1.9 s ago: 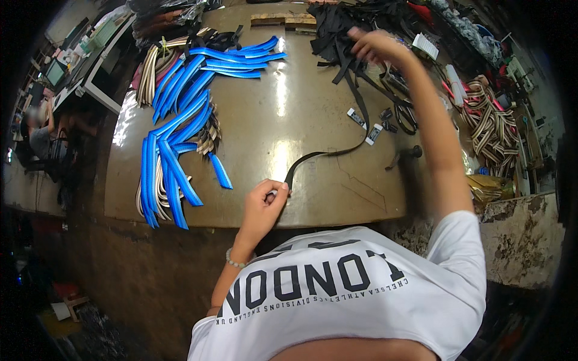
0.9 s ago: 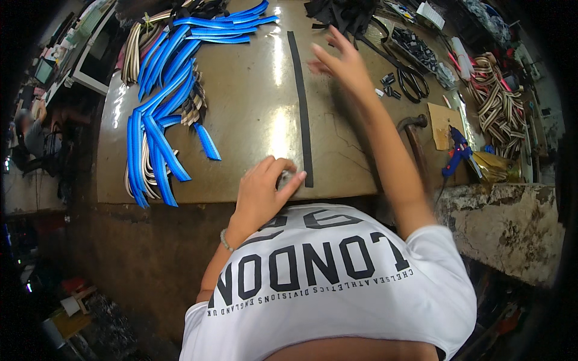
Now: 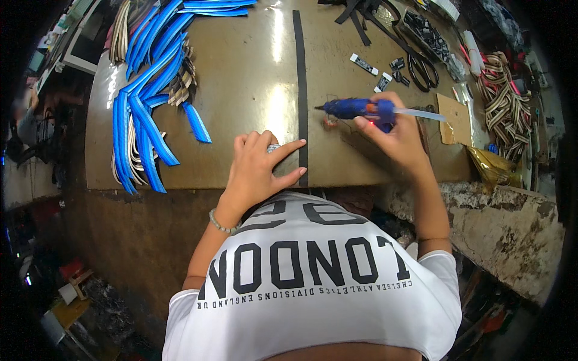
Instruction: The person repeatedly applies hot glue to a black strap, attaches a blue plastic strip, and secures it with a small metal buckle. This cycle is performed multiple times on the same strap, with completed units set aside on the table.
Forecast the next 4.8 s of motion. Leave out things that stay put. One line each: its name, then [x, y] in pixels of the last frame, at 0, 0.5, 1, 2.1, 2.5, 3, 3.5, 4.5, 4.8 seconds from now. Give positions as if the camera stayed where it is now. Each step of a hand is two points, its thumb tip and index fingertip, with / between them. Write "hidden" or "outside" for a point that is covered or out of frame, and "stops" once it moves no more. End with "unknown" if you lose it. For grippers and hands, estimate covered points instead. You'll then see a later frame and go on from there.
blue V-shaped strip: [134, 96] [134, 96] [134, 96] [355, 52] [303, 111] [299, 111] [304, 110] stops
blue hot glue gun: [363, 110] [343, 103] [435, 82] [465, 135] [465, 135] [465, 135] [466, 134] [349, 115] [423, 99]
black label with white ends: [273, 148] [275, 148] [277, 156] [219, 108] hidden hidden hidden hidden hidden
left hand: [299, 171]/[302, 143] [300, 171]/[302, 143] [293, 161]/[288, 136] [258, 92]/[245, 61] [294, 113]/[284, 112] [292, 113]/[284, 106] [292, 125]/[291, 119] stops
right hand: [365, 120]/[378, 99] [342, 113]/[354, 96] [429, 97]/[439, 89] [386, 91]/[369, 41] [314, 109]/[317, 104] [308, 118]/[309, 110] [460, 134]/[467, 144] [345, 127]/[358, 107] [425, 119]/[421, 112]

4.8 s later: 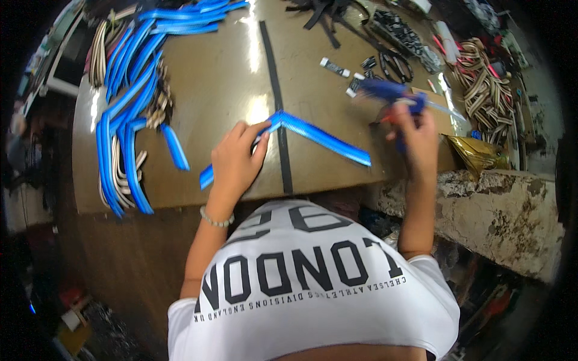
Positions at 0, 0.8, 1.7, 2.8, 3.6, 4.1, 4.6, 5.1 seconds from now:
blue V-shaped strip: [281, 119] [281, 120] [293, 126] [283, 120] [282, 131] [291, 137] [284, 132] [279, 135]
blue hot glue gun: [396, 95] [447, 137] stops
small black tag: hidden hidden [295, 114] [273, 120] [275, 133] stops
left hand: [266, 136]/[267, 128] [259, 131]/[258, 123] [286, 116]/[283, 116] [268, 114]/[260, 114] [271, 138]/[270, 133] [274, 137]/[268, 129] [279, 135]/[271, 125] [272, 137]/[272, 125]
right hand: [400, 115]/[396, 108] [381, 75]/[385, 74] [316, 104]/[308, 103] [390, 88]/[403, 76] [293, 196]/[284, 183] [286, 127]/[282, 121] [279, 119]/[283, 117] [299, 159]/[283, 137]

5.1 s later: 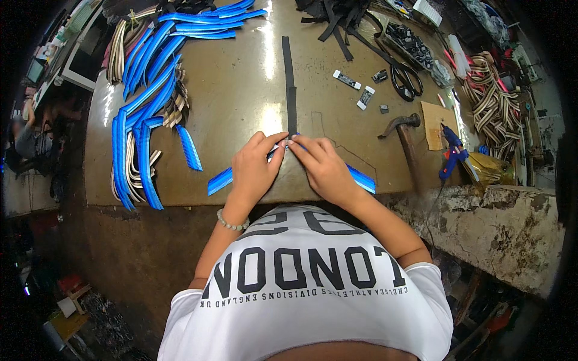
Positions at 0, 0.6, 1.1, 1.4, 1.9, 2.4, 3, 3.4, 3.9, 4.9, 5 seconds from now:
black fabric strap: [292, 106] [297, 104] [297, 104] [301, 107] [316, 92] [302, 96] [301, 138] [302, 157] [298, 169] stops
blue V-shaped strip: [291, 143] [298, 141] [292, 141] [301, 144] [290, 114] [306, 140] [304, 137] [303, 136] [304, 137] [300, 136] [300, 136]
blue hot glue gun: [452, 151] [452, 151] [452, 151] [452, 151] [452, 151] [452, 151] [452, 151] [452, 151] [452, 151] [337, 119] [337, 119]
claw hammer with wooden handle: [406, 143] [405, 139] [327, 148] [385, 136] [414, 146] stops
black label with white ends: hidden [269, 153] [269, 150] [274, 153] [277, 132] [280, 137] hidden hidden hidden hidden hidden
left hand: [284, 145]/[284, 133] [277, 149]/[276, 141] [277, 149]/[274, 139] [286, 152]/[277, 144] [299, 139]/[308, 152] [292, 137]/[283, 135] [290, 138]/[286, 127] [287, 139]/[295, 121] [287, 140]/[297, 126] [285, 147]/[286, 139] [285, 147]/[286, 139]
right hand: [309, 167]/[294, 145] [401, 144]/[412, 145] [317, 165]/[333, 166] [381, 149]/[390, 144] [301, 121]/[294, 129] [302, 124]/[290, 110] [310, 158]/[300, 149] [314, 168]/[299, 163] [326, 220]/[311, 203] [330, 130]/[346, 115] [330, 132]/[346, 117]

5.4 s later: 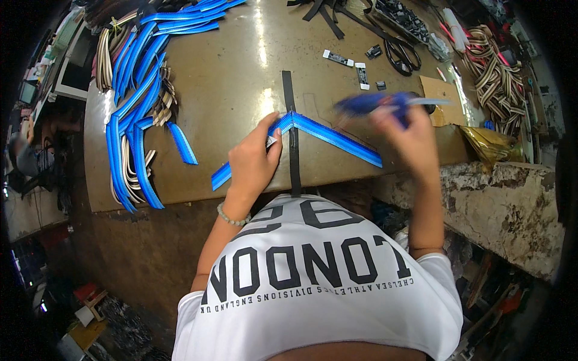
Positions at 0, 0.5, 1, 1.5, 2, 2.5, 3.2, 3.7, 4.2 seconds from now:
black fabric strap: [294, 152] [294, 152] [294, 152] [294, 152] [294, 152] [294, 152] [294, 152] [294, 152] [285, 113]
blue hot glue gun: [384, 105] [461, 124] stops
black label with white ends: hidden hidden [298, 119] [300, 127] [303, 135] [299, 128] [293, 122] [293, 118] [302, 126]
left hand: [275, 133]/[275, 117] [305, 141]/[298, 98] [288, 127]/[288, 126] [293, 133]/[296, 128] [297, 138]/[296, 135] [291, 129]/[284, 132] [286, 124]/[275, 125] [286, 128]/[279, 123] [292, 127]/[278, 125]
right hand: [386, 121]/[388, 115] [367, 138]/[374, 115] [311, 123]/[316, 116] [316, 127]/[310, 112] [311, 139]/[306, 131] [304, 127]/[306, 132] [295, 123]/[308, 130] [296, 123]/[308, 128] [290, 98]/[287, 88]

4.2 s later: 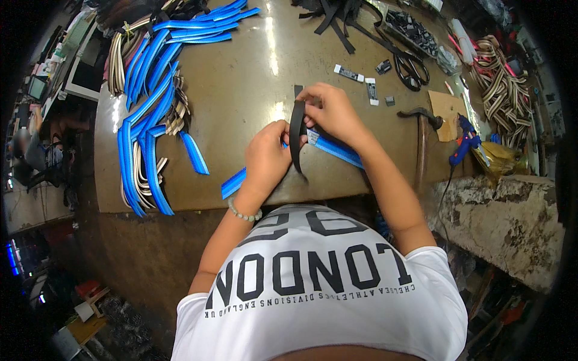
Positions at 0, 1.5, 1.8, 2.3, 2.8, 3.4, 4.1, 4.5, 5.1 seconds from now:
black fabric strap: [296, 126] [296, 93] [296, 93] [297, 96] [291, 53] hidden hidden hidden hidden
blue V-shaped strip: [310, 137] [297, 139] [294, 143] [297, 142] [280, 70] hidden hidden hidden hidden
claw hammer with wooden handle: [423, 137] [319, 136] [315, 129] [438, 140] [438, 138] [438, 138] [396, 147] stops
black label with white ends: [312, 137] [312, 137] [312, 137] [305, 144] [299, 77] hidden hidden hidden hidden
black fabric strap: hidden hidden hidden hidden hidden hidden [316, 72] [303, 128] [280, 117]
left hand: [302, 140]/[289, 138] [259, 135]/[263, 122] [285, 136]/[274, 125] [287, 147]/[281, 135] [267, 63]/[263, 57] outside [303, 82]/[300, 89] [287, 184]/[283, 182] [290, 178]/[289, 158]
right hand: [301, 112]/[298, 102] [322, 156]/[325, 134] [331, 142]/[335, 140] [434, 139]/[440, 138] [434, 139]/[439, 136] [430, 142]/[433, 145] [355, 130]/[354, 118] [308, 74]/[306, 78] [398, 109]/[400, 105]

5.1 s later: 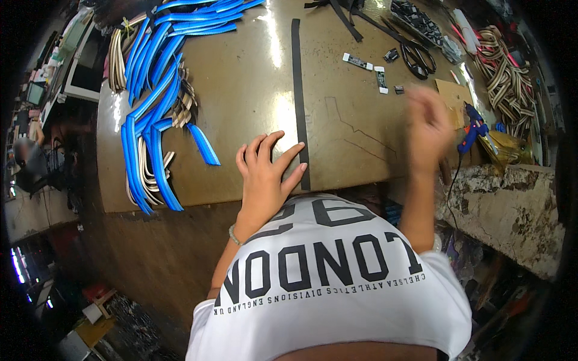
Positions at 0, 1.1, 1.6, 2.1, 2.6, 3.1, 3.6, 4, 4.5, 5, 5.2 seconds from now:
blue hot glue gun: [474, 127] [342, 110] [333, 106] [472, 118] [473, 129] [473, 129] [473, 129] [473, 129] [435, 90] [355, 102] [357, 125]
blue V-shaped strip: [156, 128] [156, 128] [156, 128] [155, 130] [126, 125] [306, 99] [301, 117] [305, 122] [313, 118] stops
left hand: [301, 167]/[300, 147] [305, 170]/[301, 150] [306, 170]/[300, 147] [154, 134]/[144, 135] [108, 151]/[112, 136] [292, 106]/[289, 103] [294, 119]/[284, 118] [295, 130]/[293, 123] [302, 130]/[303, 122] stops
right hand: [409, 97]/[410, 93] [345, 121]/[349, 97] [347, 112]/[344, 86] [468, 127]/[475, 139] [407, 99]/[408, 51] [312, 103]/[313, 90] [310, 119]/[311, 113] [357, 122]/[362, 110] [433, 101]/[439, 97] [347, 113]/[363, 91] [351, 135]/[364, 109]

